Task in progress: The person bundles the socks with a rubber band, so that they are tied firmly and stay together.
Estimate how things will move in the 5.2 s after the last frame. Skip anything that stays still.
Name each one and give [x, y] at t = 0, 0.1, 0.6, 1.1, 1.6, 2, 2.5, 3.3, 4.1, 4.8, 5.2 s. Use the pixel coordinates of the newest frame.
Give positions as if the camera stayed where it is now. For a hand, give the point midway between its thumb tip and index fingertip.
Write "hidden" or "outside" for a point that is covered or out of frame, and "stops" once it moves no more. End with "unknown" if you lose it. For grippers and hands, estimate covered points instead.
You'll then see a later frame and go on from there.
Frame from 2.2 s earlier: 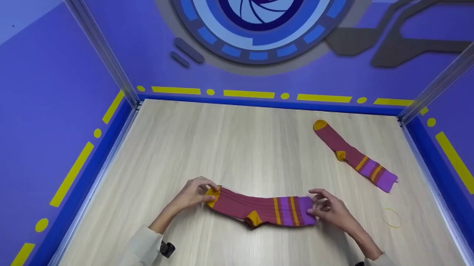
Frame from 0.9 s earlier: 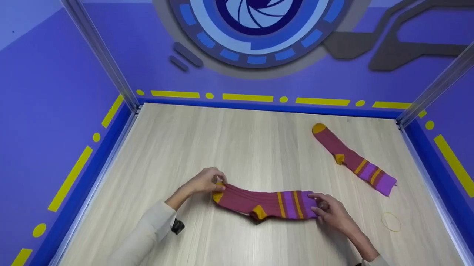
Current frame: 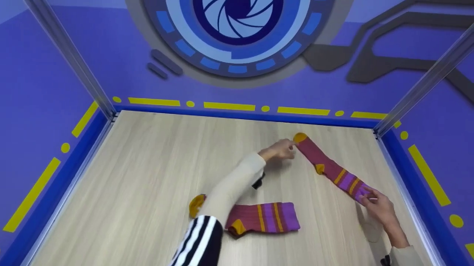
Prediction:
maroon and purple striped sock: [330, 168] [330, 168] [331, 168] [318, 173] [308, 175] [288, 180] [257, 182] [251, 180] [253, 178] [258, 192] [246, 216]
left hand: [299, 152] [304, 153] [311, 160] [297, 159] [279, 165] [260, 170] [229, 176] [209, 170] [214, 161] [211, 173] [197, 198]
right hand: [364, 195] [365, 196] [365, 202] [356, 199] [347, 194] [329, 193] [299, 186] [294, 185] [298, 175] [310, 190] [299, 215]

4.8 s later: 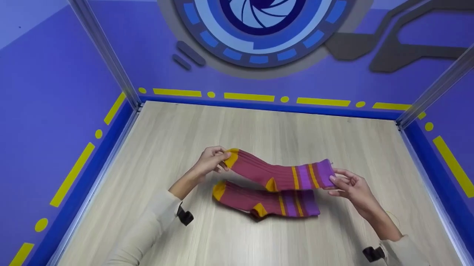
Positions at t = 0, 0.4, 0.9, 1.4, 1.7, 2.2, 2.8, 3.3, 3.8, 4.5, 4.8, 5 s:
maroon and purple striped sock: [265, 202] [265, 202] [265, 202] [260, 216] [259, 202] [260, 199] hidden hidden hidden hidden hidden hidden
maroon and purple striped sock: [279, 177] [268, 200] [265, 200] [266, 199] [265, 186] [265, 184] [265, 185] [266, 191] stops
left hand: [233, 159] [220, 182] [219, 188] [225, 191] [225, 179] [226, 175] [261, 169] [291, 185] [287, 184] stops
right hand: [331, 177] [319, 201] [314, 205] [312, 201] [311, 189] [307, 183] [305, 180] [297, 177] [353, 184] [395, 217] stops

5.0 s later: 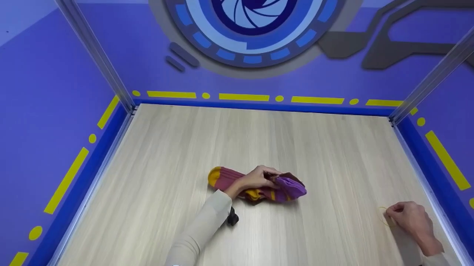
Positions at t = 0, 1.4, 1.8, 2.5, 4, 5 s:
yellow rubber band: [385, 216] [326, 171] [296, 177] [286, 187] [278, 179] [279, 179]
left hand: [285, 184] [284, 183] [286, 184] [284, 183] [280, 175] [284, 175]
right hand: [391, 214] [328, 173] [297, 178] [287, 185] [291, 184] [293, 181]

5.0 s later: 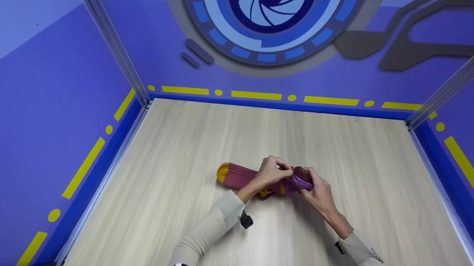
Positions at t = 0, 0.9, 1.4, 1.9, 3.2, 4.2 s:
yellow rubber band: [288, 178] [287, 181] [288, 185] [284, 184] [292, 188] [292, 188]
left hand: [294, 174] [281, 175] [292, 189] [284, 194] [255, 182] [246, 179]
right hand: [302, 181] [304, 178] [303, 173] [311, 175] [294, 192] [314, 192]

